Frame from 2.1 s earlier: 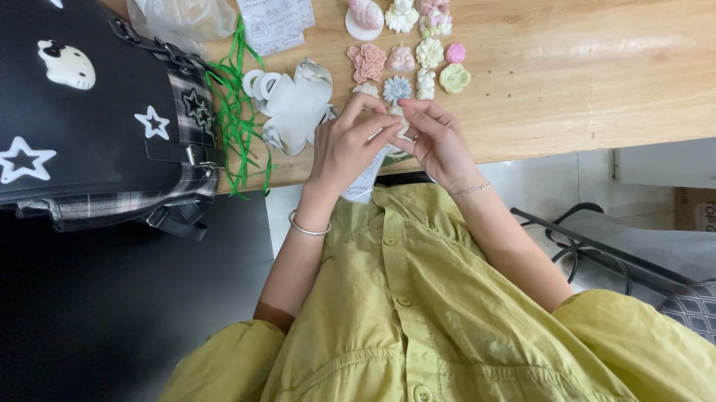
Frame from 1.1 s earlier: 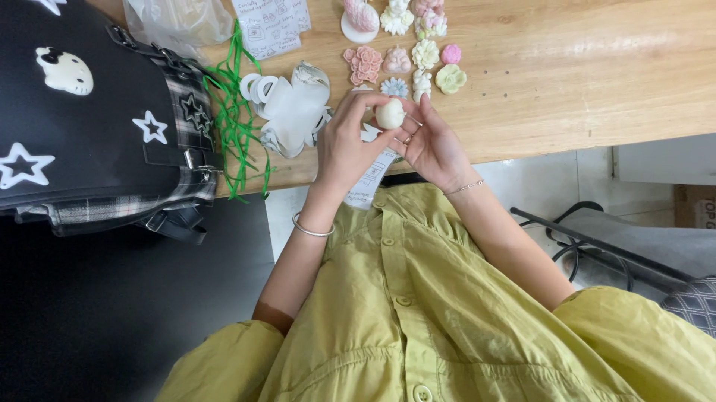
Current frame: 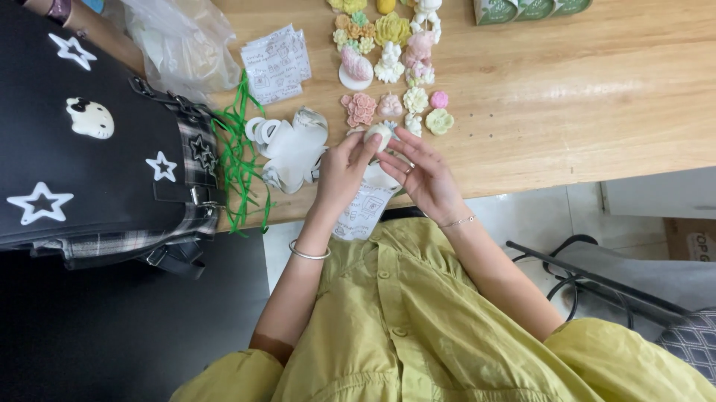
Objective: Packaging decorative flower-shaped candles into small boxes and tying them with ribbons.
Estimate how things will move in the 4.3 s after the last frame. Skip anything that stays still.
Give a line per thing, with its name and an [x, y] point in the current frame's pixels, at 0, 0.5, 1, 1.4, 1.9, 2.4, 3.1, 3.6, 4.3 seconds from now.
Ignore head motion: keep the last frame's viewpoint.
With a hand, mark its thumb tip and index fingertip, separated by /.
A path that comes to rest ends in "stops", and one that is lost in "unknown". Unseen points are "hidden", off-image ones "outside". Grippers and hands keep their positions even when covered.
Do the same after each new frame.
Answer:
round cream flower candle: [378, 136] [390, 151] [396, 146] [420, 145] [442, 150] [439, 145] [434, 137] stops
small printed plastic pouch: [362, 209] [364, 216] [367, 213] [364, 215] [332, 226] [355, 122] [341, 187] [271, 68] [276, 68]
left hand: [377, 140]/[375, 139] [399, 166]/[385, 127] [401, 162]/[388, 134] [405, 170]/[398, 136] [347, 187]/[336, 173] [344, 100]/[334, 104] [326, 157]/[317, 162] [241, 66]/[231, 35] [305, 88]/[295, 71]
right hand: [413, 148]/[397, 130] [408, 154]/[397, 143] [417, 151]/[402, 134] [417, 155]/[420, 135] [434, 156]/[447, 144] [428, 122]/[415, 114] [369, 157]/[363, 160] [379, 143]/[375, 144] [399, 154]/[413, 149]

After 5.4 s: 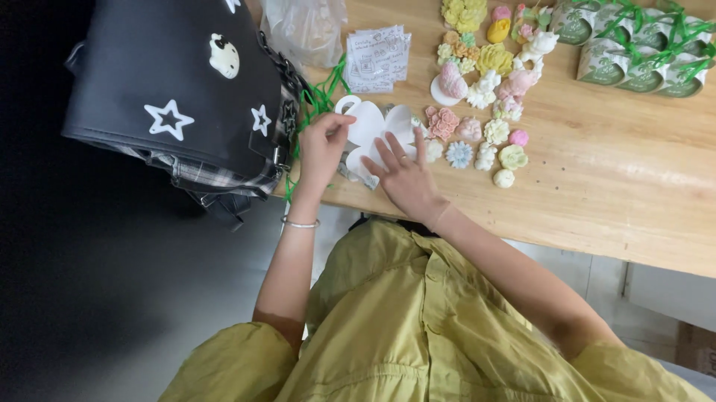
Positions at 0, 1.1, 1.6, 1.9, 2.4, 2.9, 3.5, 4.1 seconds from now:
green and white paper gift box: [602, 64] [602, 64] [604, 81] [595, 75] [542, 100] [449, 171] [444, 170] [450, 171]
green ribbon: [615, 47] [615, 47] [619, 74] [609, 67] [557, 98] [457, 166] [450, 166] [469, 154]
left hand: [345, 125]/[350, 118] [423, 132]/[429, 120] [503, 150]/[506, 146] [505, 153]/[505, 151] [516, 141]/[528, 112] [453, 187]/[478, 138] [451, 184]/[451, 159] [455, 184]/[451, 153]
right hand: [387, 175]/[365, 157] [559, 97]/[555, 90] [622, 90]/[639, 68] [611, 83]/[620, 69] [581, 111]/[572, 97] [465, 182]/[450, 175] [446, 181]/[456, 180] [482, 157]/[489, 140]

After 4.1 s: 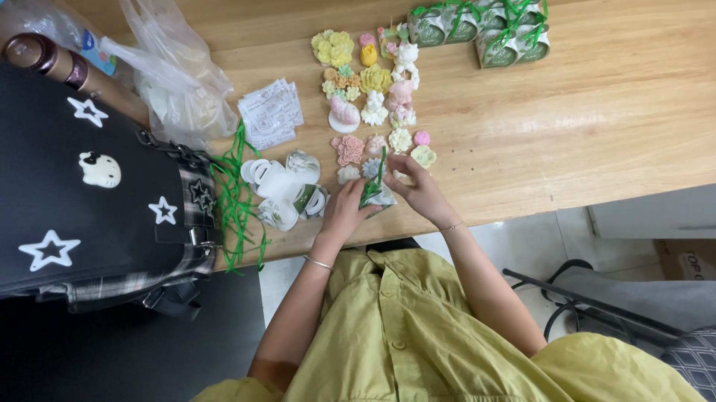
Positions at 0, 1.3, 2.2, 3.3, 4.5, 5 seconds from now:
green and white paper gift box: [377, 193] [372, 205] [370, 199] [367, 208] [372, 198] [378, 198]
green ribbon: [376, 179] [376, 188] [394, 189] [215, 147] hidden hidden
left hand: [380, 207]/[366, 180] [375, 214]/[371, 191] [384, 215]/[352, 155] [262, 244]/[223, 231] [382, 216]/[367, 184] [381, 218]/[374, 186]
right hand: [386, 178]/[388, 161] [375, 201]/[378, 196] [406, 163]/[406, 162] [238, 136]/[232, 130] [368, 199]/[378, 177] [390, 195]/[389, 182]

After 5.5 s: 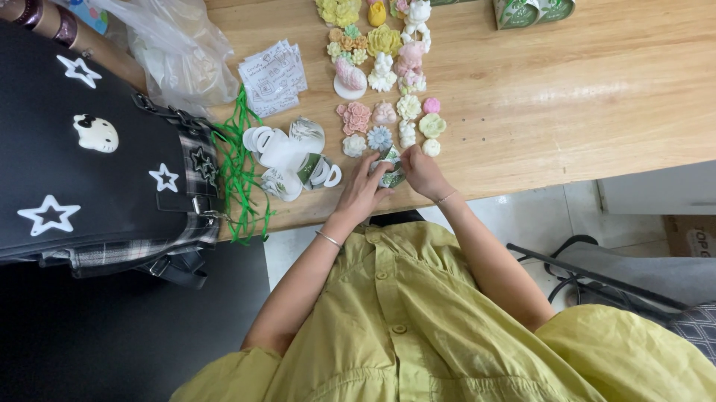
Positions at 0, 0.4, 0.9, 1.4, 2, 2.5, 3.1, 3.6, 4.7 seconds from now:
green and white paper gift box: [389, 171] [381, 175] [380, 173] [373, 180] [384, 167] [378, 173] [377, 183] stops
small printed plastic pouch: hidden hidden hidden hidden [381, 176] [384, 177] [384, 117] [379, 141] [391, 146]
small white blossom candle: hidden hidden hidden hidden [382, 180] hidden hidden [371, 145] [387, 145]
left hand: [392, 191]/[389, 168] [377, 169]/[374, 166] [380, 176]/[373, 163] [375, 189]/[368, 166] [378, 199]/[362, 150] [375, 202]/[364, 151] [388, 125]/[359, 106] [384, 156]/[372, 128] [386, 137]/[382, 124]
right hand: [402, 159]/[405, 157] [397, 167]/[401, 159] [395, 165]/[387, 161] [373, 174]/[385, 157] [423, 143]/[423, 142] [380, 166]/[399, 143] [404, 120]/[410, 124] [410, 123]/[403, 112] [402, 153]/[390, 134]

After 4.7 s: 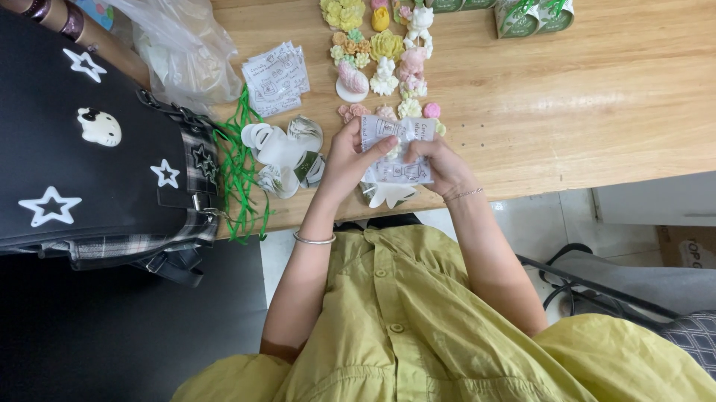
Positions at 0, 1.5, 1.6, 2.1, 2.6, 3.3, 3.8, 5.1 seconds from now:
small printed plastic pouch: [397, 150] [371, 132] [370, 133] [313, 146] [327, 188] [376, 178] [374, 186] [322, 198]
small white blossom candle: [393, 148] [373, 141] [373, 145] [406, 119] [404, 113] [389, 118] [381, 128] [353, 52]
left hand: [393, 141]/[389, 128] [367, 117]/[356, 117] [368, 118]/[356, 117] [288, 121]/[290, 123] [336, 122]/[340, 120] [383, 124]/[374, 121] [373, 132]/[364, 134] [327, 160]/[323, 161]
right hand: [407, 158]/[395, 138] [395, 139]/[381, 135] [392, 142]/[379, 136] [429, 115]/[412, 116] [415, 126]/[413, 97] [399, 130]/[396, 106] [389, 141]/[386, 117] [356, 56]/[358, 45]

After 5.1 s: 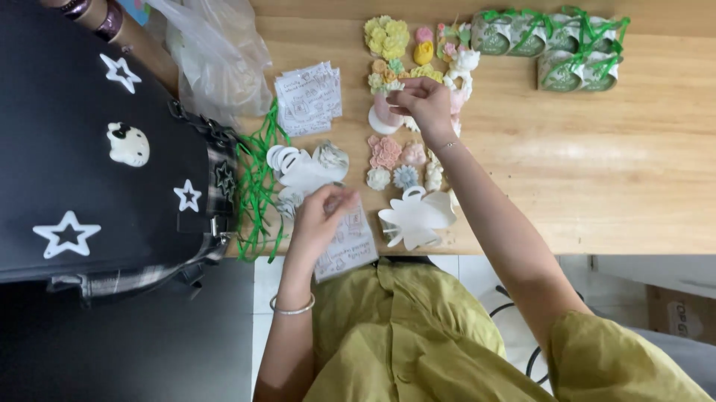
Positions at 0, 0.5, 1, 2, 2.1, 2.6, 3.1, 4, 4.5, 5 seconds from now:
green and white paper gift box: [417, 219] [417, 219] [417, 219] [417, 219] [417, 219] [417, 219] [427, 222] [301, 177] [310, 184] [313, 170]
small printed plastic pouch: [346, 238] [349, 232] [348, 180] [376, 192] [375, 208] [317, 103] [315, 95] stops
small white blossom candle: [395, 87] [361, 42] stops
left hand: [356, 199]/[350, 197] [356, 194]/[347, 195] [320, 164]/[326, 156] [370, 199]/[306, 150] [374, 200]/[324, 147] [295, 87]/[308, 77] [327, 144]/[314, 112] [304, 213]/[291, 196] [301, 221]/[270, 184] [301, 217]/[260, 188]
right hand: [397, 93]/[400, 80] [362, 46]/[366, 34] [364, 47]/[366, 44] [400, 169]/[395, 169] [394, 189]/[388, 188] [473, 192]/[466, 189] [438, 216]/[471, 193] [336, 143]/[328, 137] [325, 167]/[322, 158] [294, 192]/[293, 184]

